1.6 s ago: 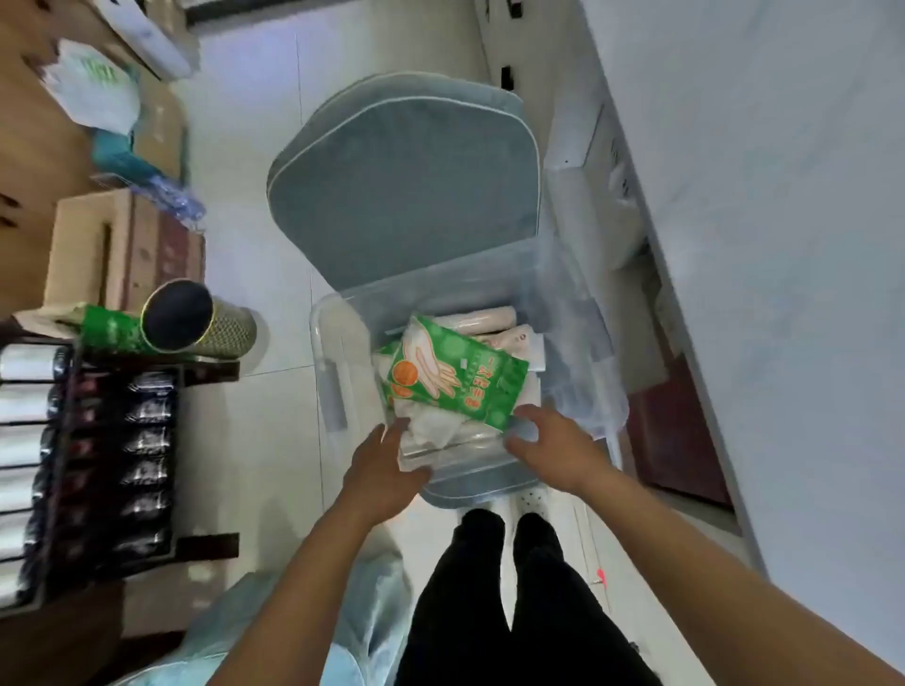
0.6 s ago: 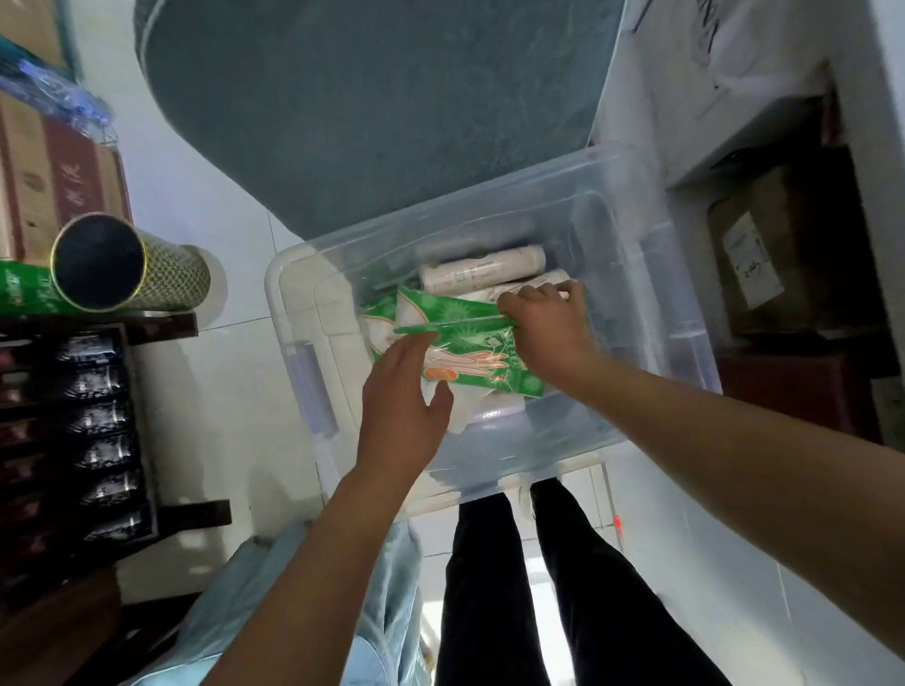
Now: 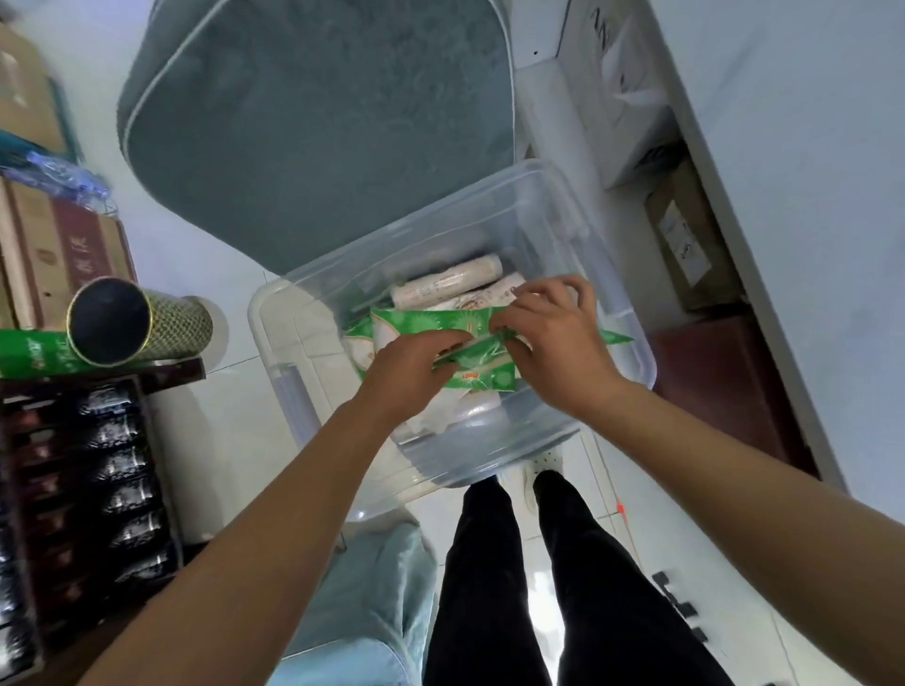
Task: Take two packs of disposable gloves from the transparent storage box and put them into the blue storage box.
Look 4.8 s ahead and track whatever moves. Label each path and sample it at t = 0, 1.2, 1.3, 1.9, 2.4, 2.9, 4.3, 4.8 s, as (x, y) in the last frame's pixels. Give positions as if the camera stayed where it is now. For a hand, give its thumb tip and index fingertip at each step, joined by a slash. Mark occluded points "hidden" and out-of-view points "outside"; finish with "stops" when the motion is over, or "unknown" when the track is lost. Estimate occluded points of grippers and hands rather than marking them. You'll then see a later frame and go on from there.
green glove pack with small sticker: (526, 341) (574, 386) (584, 395) (594, 398) outside hidden hidden hidden
green glove pack: (438, 332) (443, 348) (447, 347) (441, 358) (447, 333) outside outside outside
left hand: (454, 364)/(466, 334) (431, 356)/(429, 328) (430, 351)/(432, 321) (410, 343)/(433, 333) (376, 399)/(399, 356) outside outside unknown
right hand: (510, 336)/(500, 322) (587, 413)/(588, 387) (597, 420)/(598, 397) (648, 467)/(635, 429) outside unknown

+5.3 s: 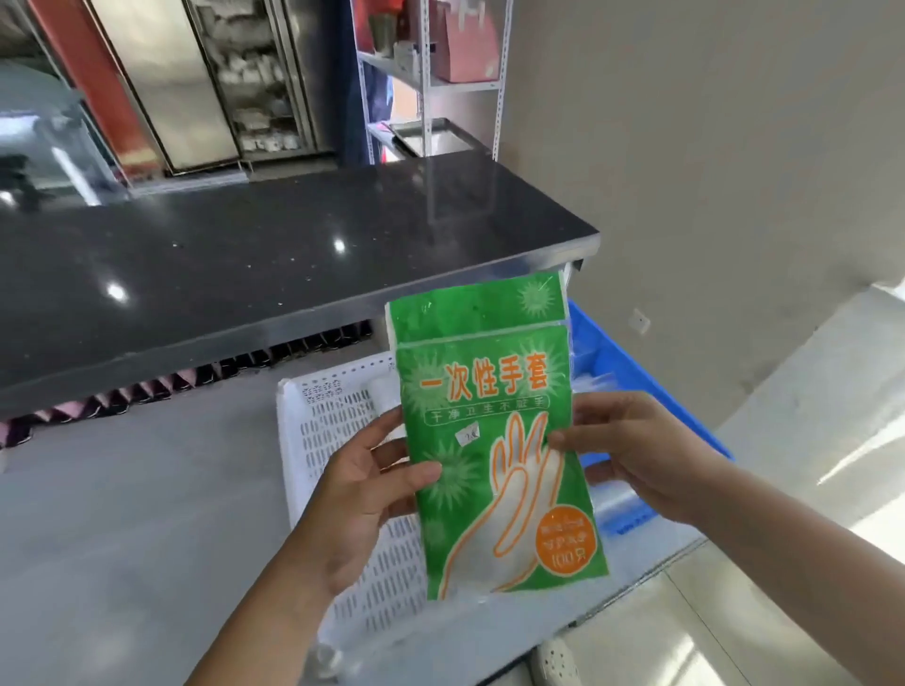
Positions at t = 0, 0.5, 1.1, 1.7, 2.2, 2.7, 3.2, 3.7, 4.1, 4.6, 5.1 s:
green glove pack with small sticker: (495, 436) (625, 295) (656, 283) (602, 270) (508, 334) (517, 333) (513, 333) (519, 327) (510, 324) stops
green glove pack: (491, 440) (632, 293) hidden hidden hidden hidden hidden hidden hidden hidden hidden
left hand: (435, 476)/(423, 411) (578, 404)/(574, 372) (561, 345)/(514, 333) (588, 369)/(537, 361) (586, 365)/(536, 362) (468, 340)/(448, 320) (461, 338)/(466, 333) (476, 339)/(469, 322) (521, 362)/(500, 330) (538, 374)/(539, 354) (538, 374)/(526, 382)
right hand: (551, 451)/(531, 433) (665, 279)/(655, 265) (700, 259)/(685, 249) (649, 238)/(630, 235) (539, 292)/(507, 299) (560, 310)/(560, 285) (566, 310)/(564, 307) (565, 324)/(571, 301) (546, 353)/(534, 320) (576, 371)/(561, 347) (551, 378)/(546, 376)

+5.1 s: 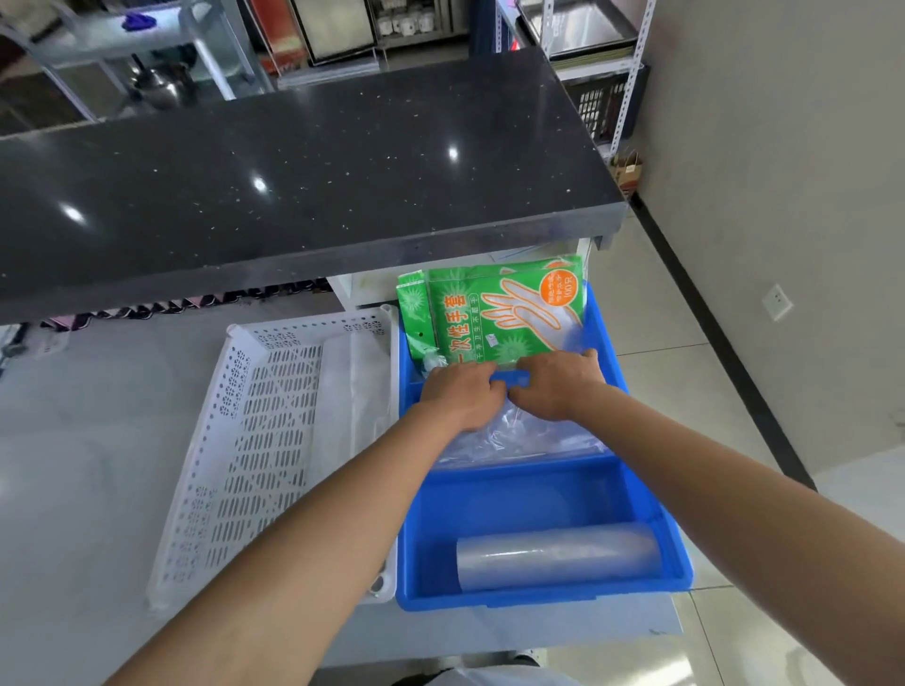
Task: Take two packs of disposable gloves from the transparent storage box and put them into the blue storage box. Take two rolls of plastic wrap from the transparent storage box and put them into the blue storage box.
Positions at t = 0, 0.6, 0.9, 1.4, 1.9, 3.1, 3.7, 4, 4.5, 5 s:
left hand: (494, 378)/(489, 380) (431, 453)/(409, 389) (363, 566)/(324, 496) outside outside outside outside outside outside outside
right hand: (507, 387)/(519, 378) (498, 423)/(507, 368) (453, 521)/(461, 459) outside outside outside outside outside outside outside

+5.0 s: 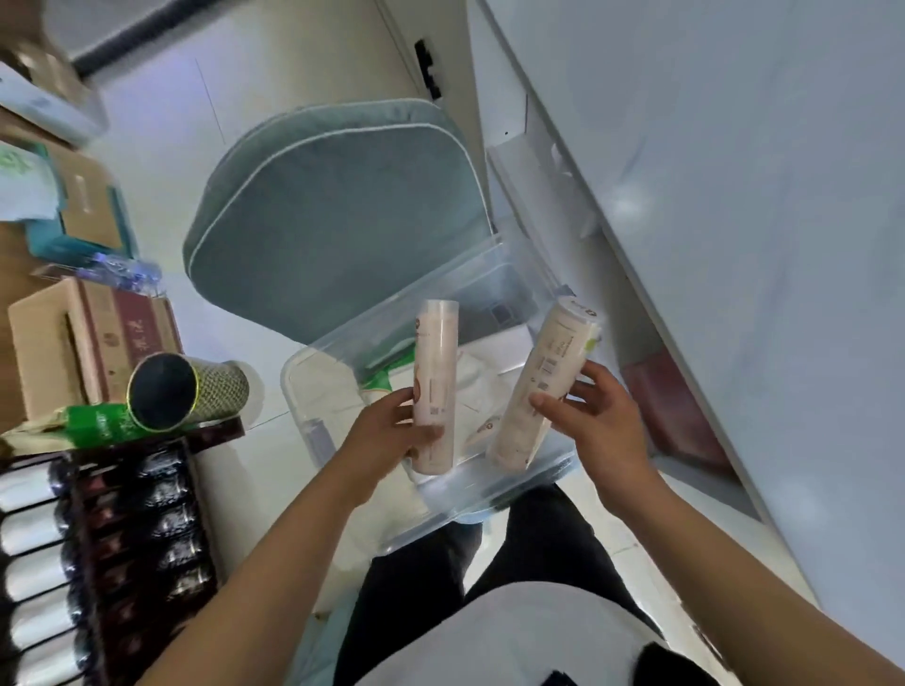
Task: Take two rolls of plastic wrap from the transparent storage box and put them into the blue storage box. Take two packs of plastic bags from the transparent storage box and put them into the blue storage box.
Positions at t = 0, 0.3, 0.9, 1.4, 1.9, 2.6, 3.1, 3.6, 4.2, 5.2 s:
plastic wrap roll with printed label: (544, 385) (506, 390) outside hidden hidden outside hidden hidden hidden hidden
plastic wrap roll with printed label: (436, 386) (363, 394) (460, 588) outside hidden hidden hidden outside hidden hidden
left hand: (444, 430)/(429, 391) (378, 467)/(357, 405) outside/(444, 603) outside unknown
right hand: (534, 399)/(554, 361) (496, 412)/(512, 354) outside unknown

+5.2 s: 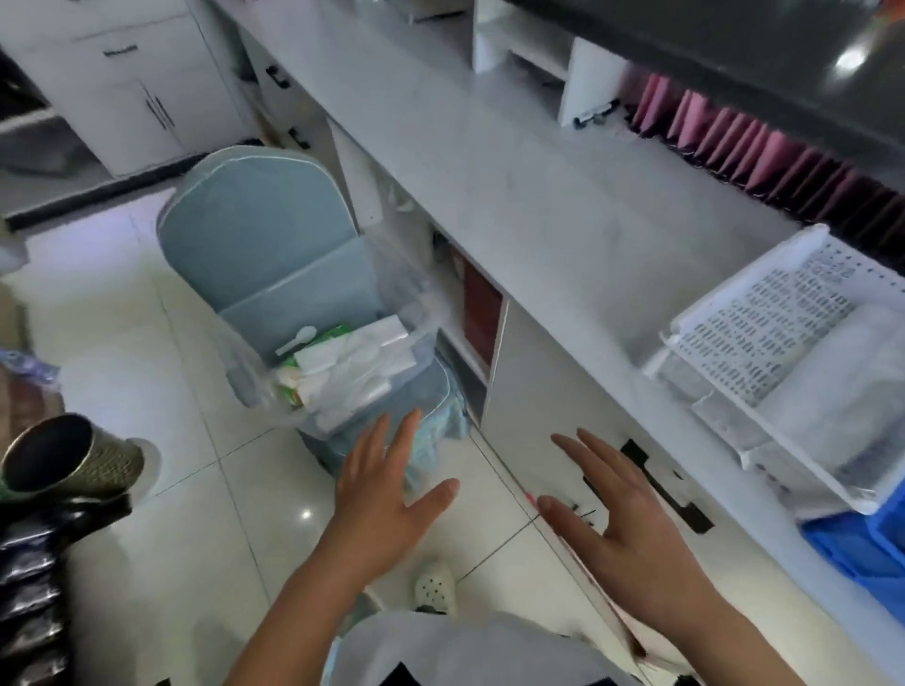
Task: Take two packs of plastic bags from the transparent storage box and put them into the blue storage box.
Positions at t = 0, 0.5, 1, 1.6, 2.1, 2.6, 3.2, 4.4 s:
banded pack of white plastic bags: (346, 379) (346, 379) (346, 379) (346, 379) (353, 379) (363, 378) (375, 351) (371, 251)
banded pack of white plastic bags: hidden hidden (320, 379) (320, 379) (320, 379) (320, 379) (320, 379) (315, 296)
left hand: (456, 476)/(417, 402) (363, 426)/(328, 378) (286, 328)/(249, 313) (335, 363)/(318, 365) (335, 400)/(321, 389) (323, 389)/(310, 378) (298, 372)/(300, 361) (309, 293)/(300, 285)
right hand: (543, 503)/(552, 434) (416, 403)/(421, 359) (349, 274)/(354, 265) (352, 350)/(351, 343) (344, 362)/(332, 364) (360, 358)/(350, 362) (370, 332)/(366, 335) (374, 239)/(368, 227)

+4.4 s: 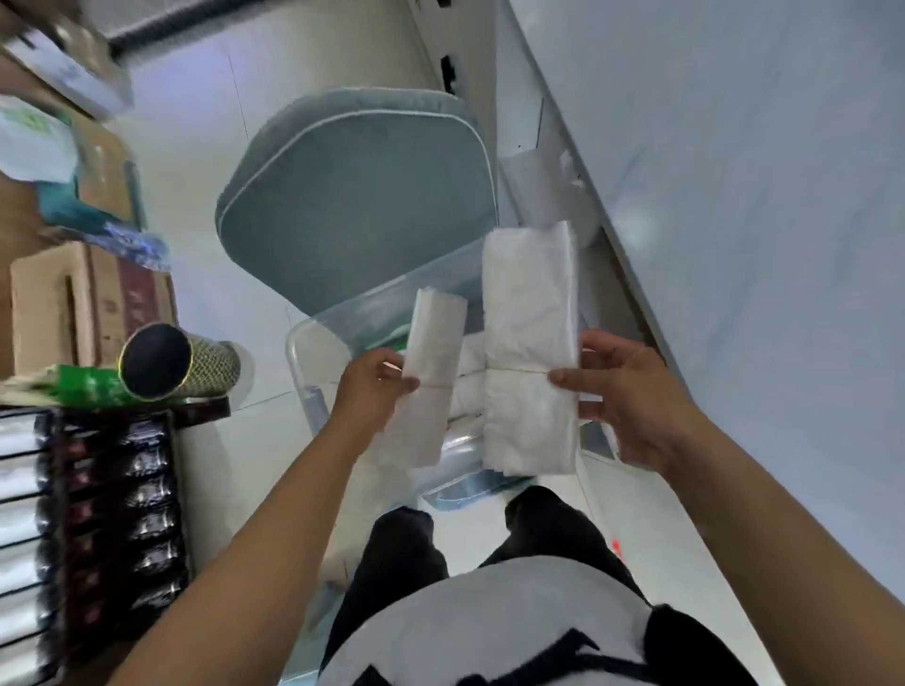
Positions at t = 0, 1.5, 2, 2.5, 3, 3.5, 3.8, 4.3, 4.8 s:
banded pack of white plastic bags: (530, 354) hidden hidden hidden hidden hidden hidden outside outside
banded pack of white plastic bags: (426, 379) hidden hidden hidden hidden hidden hidden outside outside

